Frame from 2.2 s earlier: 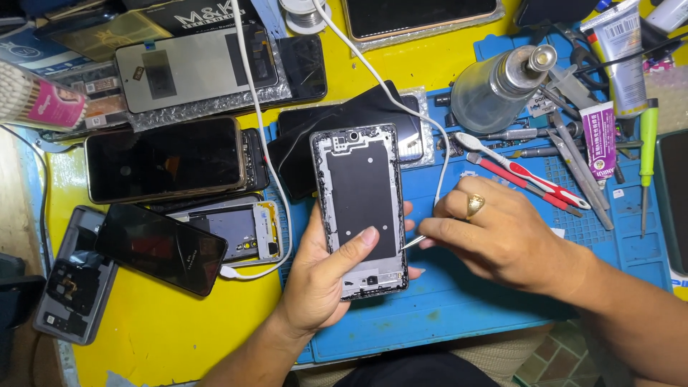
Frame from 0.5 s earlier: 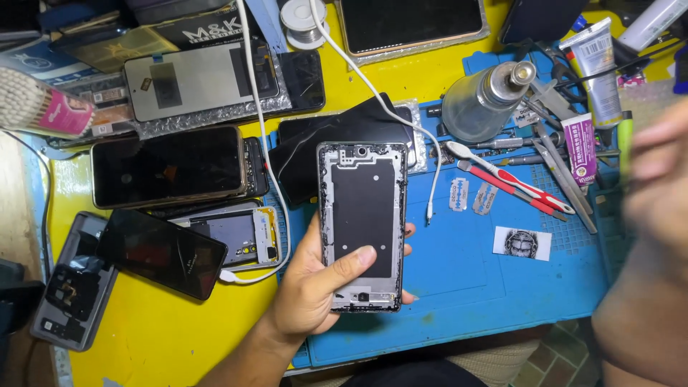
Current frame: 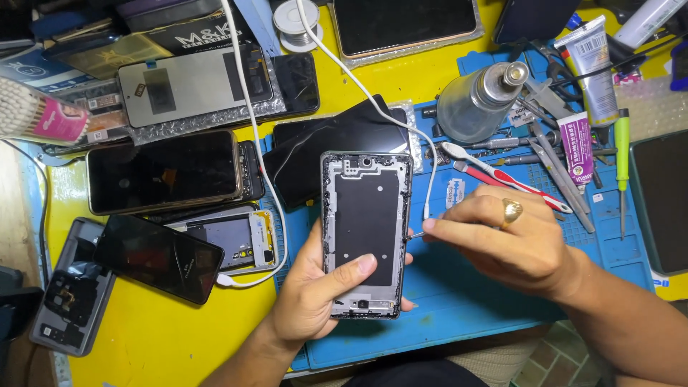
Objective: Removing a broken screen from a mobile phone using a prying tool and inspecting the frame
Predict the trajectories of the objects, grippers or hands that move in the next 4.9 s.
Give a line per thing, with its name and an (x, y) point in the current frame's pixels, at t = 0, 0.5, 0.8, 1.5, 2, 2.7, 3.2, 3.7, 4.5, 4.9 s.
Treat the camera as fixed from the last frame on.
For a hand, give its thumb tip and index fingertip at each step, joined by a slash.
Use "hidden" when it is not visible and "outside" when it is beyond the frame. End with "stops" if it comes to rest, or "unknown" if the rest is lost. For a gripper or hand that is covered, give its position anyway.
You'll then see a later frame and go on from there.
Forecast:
screenless phone frame: (364, 235) (369, 237) (374, 251) (365, 249) (362, 247) (362, 246) (363, 246) stops
left hand: (370, 264)/(368, 207) (375, 265)/(371, 212) (382, 266)/(377, 213) (375, 249)/(369, 210) stops
right hand: (449, 231)/(426, 222) (432, 242)/(425, 227) (434, 236)/(418, 227) (415, 240)/(410, 228) (412, 247)/(408, 226) (413, 236)/(410, 228) (417, 233)/(411, 230) (418, 233)/(411, 228) (416, 243)/(416, 232) (413, 263)/(415, 224)

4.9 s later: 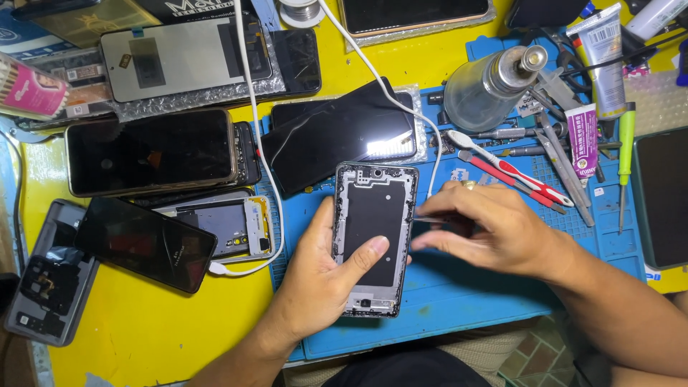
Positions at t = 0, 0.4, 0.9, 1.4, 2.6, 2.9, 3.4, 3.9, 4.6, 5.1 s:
screenless phone frame: (372, 240) (375, 240) (376, 240) (375, 241) (373, 238) (373, 237) (371, 236) (319, 198) (297, 201) (297, 195)
thin metal prying tool: (429, 219) (425, 214) (424, 211) (423, 210) (435, 205) (438, 194) (423, 213) (412, 242) (389, 242) (366, 258)
left hand: (383, 238)/(376, 198) (387, 241)/(381, 202) (388, 240)/(381, 203) (387, 240)/(380, 199) (385, 237)/(376, 195) (385, 237)/(376, 198) (384, 237)/(373, 193) (281, 194)/(322, 159) (224, 163)/(349, 160) (230, 162)/(346, 161)
right hand: (417, 254)/(421, 214) (430, 218)/(423, 208) (431, 218)/(424, 203) (432, 218)/(424, 203) (439, 212)/(440, 200) (439, 200)/(443, 184) (443, 210)/(423, 206) (391, 261)/(394, 266) (398, 259)/(372, 229) (387, 251)/(371, 245)

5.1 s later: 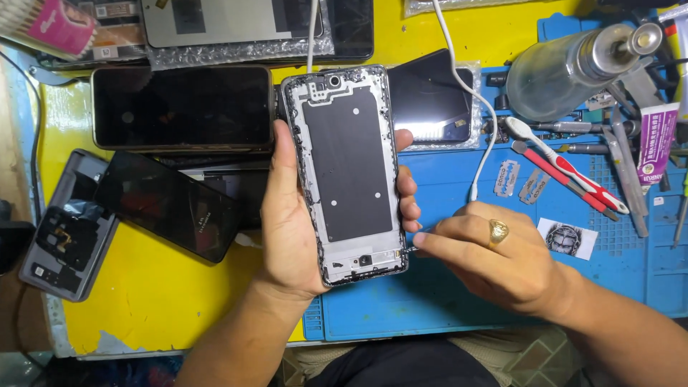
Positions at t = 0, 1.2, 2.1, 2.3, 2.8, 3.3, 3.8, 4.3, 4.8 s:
screenless phone frame: (347, 173) (355, 180) (354, 179) (353, 178) (358, 182) (352, 180) (355, 181) (365, 184) (363, 186)
thin metal prying tool: (412, 249) (415, 252) (416, 253) (418, 249) (425, 247) (467, 225) (449, 228) (417, 221) (413, 235)
left hand: (277, 128)/(407, 140) (292, 128)/(412, 147) (289, 128)/(412, 147) (288, 127)/(412, 146) (292, 129)/(419, 151) (285, 128)/(415, 151) (291, 129)/(400, 134) (306, 134)/(410, 138) (303, 132)/(421, 153)
right hand: (436, 244)/(419, 236) (428, 246)/(415, 241) (426, 254)/(417, 246) (430, 259)/(415, 239) (429, 264)/(423, 237) (480, 230)/(469, 226) (477, 222)/(472, 213) (442, 217)/(429, 207) (438, 233)/(420, 223)

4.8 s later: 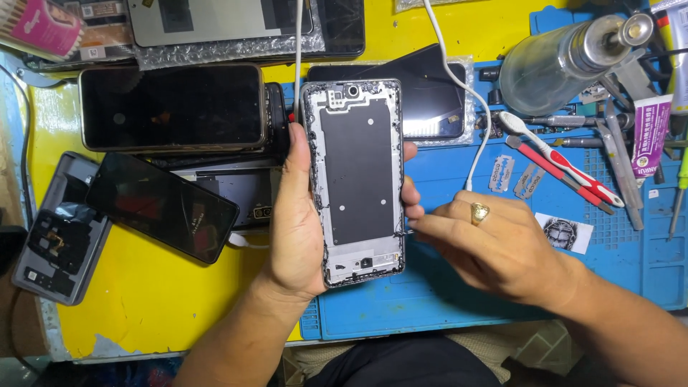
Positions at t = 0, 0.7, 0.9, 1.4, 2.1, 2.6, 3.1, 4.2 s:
thin metal prying tool: (407, 232) (409, 236) (409, 239) (413, 237) (414, 246) (405, 238) stops
right hand: (432, 229)/(414, 220) (421, 236)/(409, 223) (425, 237)/(410, 231) (435, 228)/(413, 226) (423, 250)/(420, 234) (441, 229)/(410, 224) (423, 238)/(409, 235) (451, 224)/(408, 227)

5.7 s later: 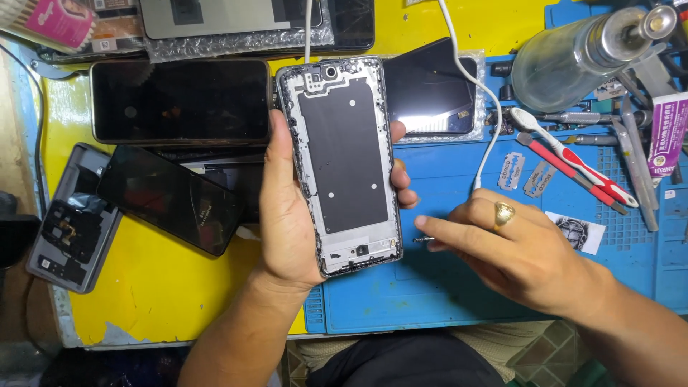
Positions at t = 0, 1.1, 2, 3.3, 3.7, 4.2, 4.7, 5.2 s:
screenless phone frame: (340, 166) (351, 172) (348, 169) (335, 164) (326, 158) (323, 158) (317, 156) (305, 158)
thin metal prying tool: (424, 240) (410, 253) (412, 248) (409, 245) (415, 241) (408, 238) (408, 234) (409, 224)
left hand: (274, 118)/(394, 126) (286, 122)/(413, 139) (283, 119)/(407, 135) (261, 119)/(395, 127) (247, 126)/(386, 120) (244, 128)/(381, 119) (235, 132)/(375, 116) (219, 157)/(360, 113)
right hand: (438, 241)/(424, 218) (421, 256)/(410, 239) (417, 248)/(418, 242) (419, 249)/(416, 237) (417, 253)/(417, 234) (416, 250)/(408, 233) (420, 240)/(410, 233) (417, 230)/(414, 227)

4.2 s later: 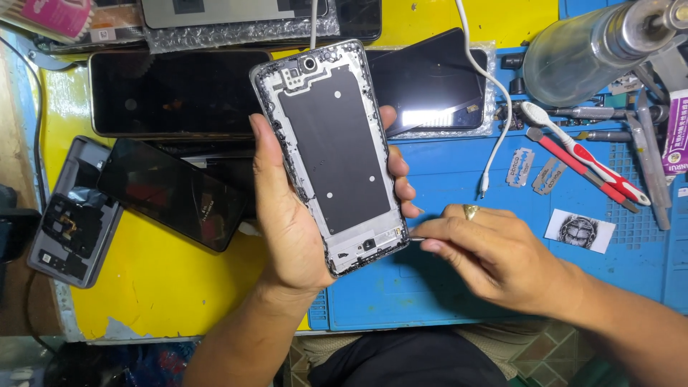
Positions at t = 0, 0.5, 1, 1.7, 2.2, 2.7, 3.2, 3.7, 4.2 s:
screenless phone frame: (332, 156) (326, 155) (314, 156) (307, 158) (305, 158) (309, 157) (312, 157) (308, 154) (299, 153)
thin metal prying tool: (417, 239) (416, 234) (418, 224) (417, 223) (416, 226) (431, 234) (417, 230) (418, 228) (446, 191)
left hand: (251, 125)/(393, 116) (242, 129)/(387, 113) (225, 155)/(372, 109) (222, 169)/(364, 106) (219, 173)/(361, 107) (222, 164)/(365, 106) (226, 156)/(364, 105) (218, 158)/(362, 103) (207, 159)/(352, 99)
right hand: (425, 251)/(417, 233) (429, 240)/(419, 233) (426, 231)/(423, 227) (428, 227)/(418, 226) (418, 244)/(418, 240) (423, 247)/(420, 238) (423, 241)/(414, 237) (433, 223)/(415, 243) (481, 184)/(467, 198)

